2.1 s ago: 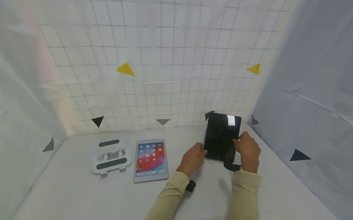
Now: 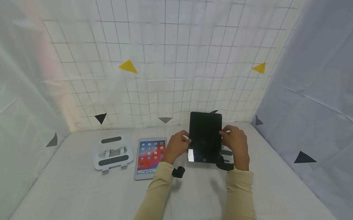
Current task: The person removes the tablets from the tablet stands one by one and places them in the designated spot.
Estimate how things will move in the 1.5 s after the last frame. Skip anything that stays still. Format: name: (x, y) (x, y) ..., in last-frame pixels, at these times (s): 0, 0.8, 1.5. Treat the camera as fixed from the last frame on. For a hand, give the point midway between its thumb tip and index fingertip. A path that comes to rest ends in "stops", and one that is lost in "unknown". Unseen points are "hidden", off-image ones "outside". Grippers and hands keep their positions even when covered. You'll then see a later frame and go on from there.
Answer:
black tablet: (205, 137) (185, 149) (184, 158)
left hand: (195, 140) (175, 148) (173, 156)
right hand: (225, 133) (204, 143) (200, 154)

